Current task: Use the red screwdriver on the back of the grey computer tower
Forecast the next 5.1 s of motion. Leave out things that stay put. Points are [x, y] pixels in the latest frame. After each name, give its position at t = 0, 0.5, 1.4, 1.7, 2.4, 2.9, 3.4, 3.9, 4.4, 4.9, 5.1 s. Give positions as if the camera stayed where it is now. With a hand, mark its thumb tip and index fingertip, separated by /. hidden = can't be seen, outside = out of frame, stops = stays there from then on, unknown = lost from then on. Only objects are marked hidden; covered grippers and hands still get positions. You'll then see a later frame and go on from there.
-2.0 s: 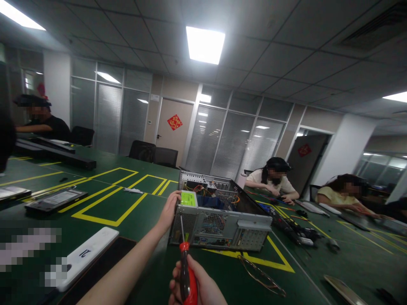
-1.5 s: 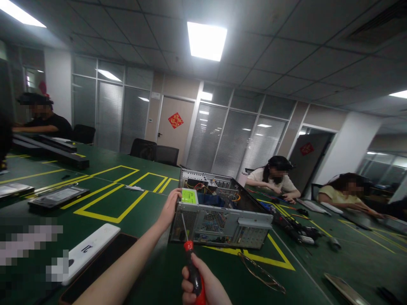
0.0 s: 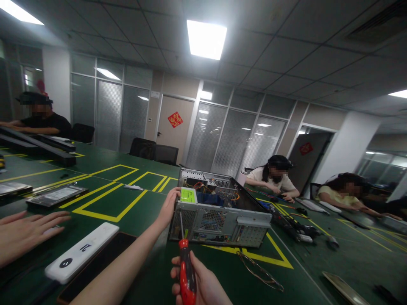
right hand: [188, 247]/[175, 260] [186, 245]/[178, 263] [183, 250]/[173, 262] [184, 255]/[176, 267] [184, 257]/[174, 263] [185, 258]/[176, 269] [182, 253]/[175, 266] [182, 253]/[177, 265] [185, 249]/[183, 267] [192, 247]/[181, 259] [191, 249]/[185, 264]

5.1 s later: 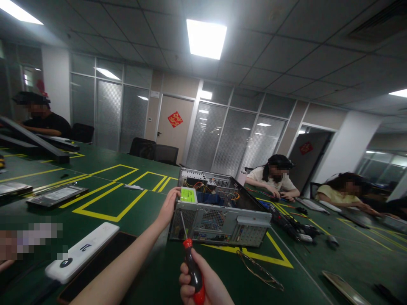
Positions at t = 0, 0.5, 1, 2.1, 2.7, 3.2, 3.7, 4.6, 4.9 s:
red and black screwdriver: [191, 258] [190, 258] [191, 258] [185, 280] [168, 278] [173, 278] [165, 281] [164, 281] [172, 280]
right hand: [191, 248]/[186, 263] [190, 243]/[183, 259] [194, 247]/[183, 256] [190, 270]/[177, 287] outside/[160, 289] [174, 291]/[168, 293] outside/[156, 295] outside/[155, 295] [172, 297]/[163, 302]

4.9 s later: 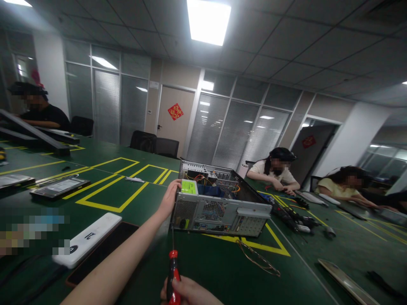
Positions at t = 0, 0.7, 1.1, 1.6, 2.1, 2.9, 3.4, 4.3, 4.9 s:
red and black screwdriver: [174, 266] [169, 267] [173, 267] [174, 266] [176, 265] [175, 263] [175, 263] [177, 263] [196, 253]
right hand: [175, 281]/[166, 285] [174, 279]/[162, 279] [170, 262]/[168, 279] [171, 265]/[169, 278] [170, 264]/[172, 277] [172, 259]/[168, 273] unknown

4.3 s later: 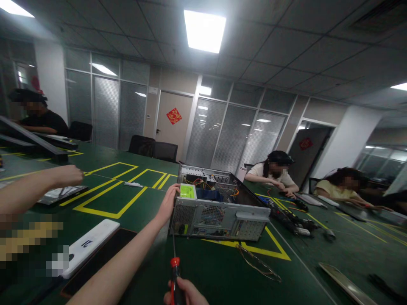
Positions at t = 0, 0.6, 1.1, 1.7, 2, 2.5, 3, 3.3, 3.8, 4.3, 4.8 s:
red and black screwdriver: [176, 269] [195, 259] [196, 257] [193, 252] [195, 246] [202, 249] [197, 246] [201, 248] [192, 253] [185, 250] [185, 251]
right hand: [172, 269]/[170, 283] [197, 258]/[188, 262] [198, 256]/[189, 260] [198, 265]/[187, 253] [198, 258]/[189, 248] [206, 246]/[190, 249] [200, 252]/[189, 252] [201, 250]/[191, 257] [197, 259]/[182, 257] [193, 255]/[180, 255] [193, 256]/[180, 256]

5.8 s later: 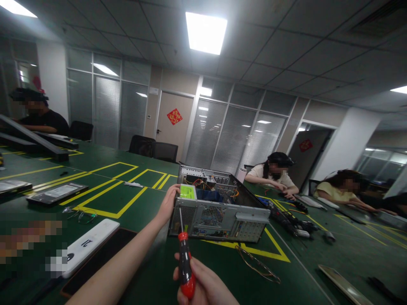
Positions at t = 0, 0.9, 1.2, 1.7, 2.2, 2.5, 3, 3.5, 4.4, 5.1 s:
red and black screwdriver: [184, 251] [190, 249] [183, 251] [192, 249] [181, 250] [186, 249] [183, 252] [189, 249] [189, 258] [190, 254]
right hand: [192, 257]/[179, 258] [195, 259]/[186, 264] [194, 267]/[179, 256] [195, 258]/[187, 262] [189, 276]/[176, 258] [193, 265]/[183, 262] [191, 278]/[178, 262] [192, 264]/[185, 264] [192, 280]/[181, 267] [194, 269]/[183, 259]

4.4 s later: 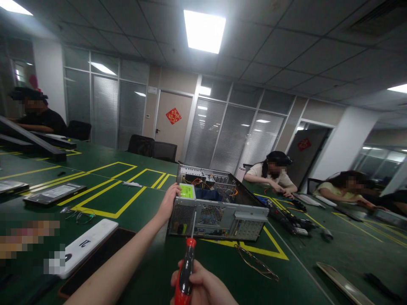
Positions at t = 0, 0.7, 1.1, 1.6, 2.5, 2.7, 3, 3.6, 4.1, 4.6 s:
red and black screwdriver: [188, 257] [189, 252] [199, 252] [199, 253] [202, 250] stops
right hand: [190, 279]/[180, 266] [193, 268]/[182, 258] [195, 248]/[187, 263] [201, 244]/[192, 253] [201, 246]/[194, 258] [206, 243]/[195, 250] [206, 243]/[198, 251] [204, 244]/[198, 253] [206, 243]/[194, 248] [204, 243]/[195, 249]

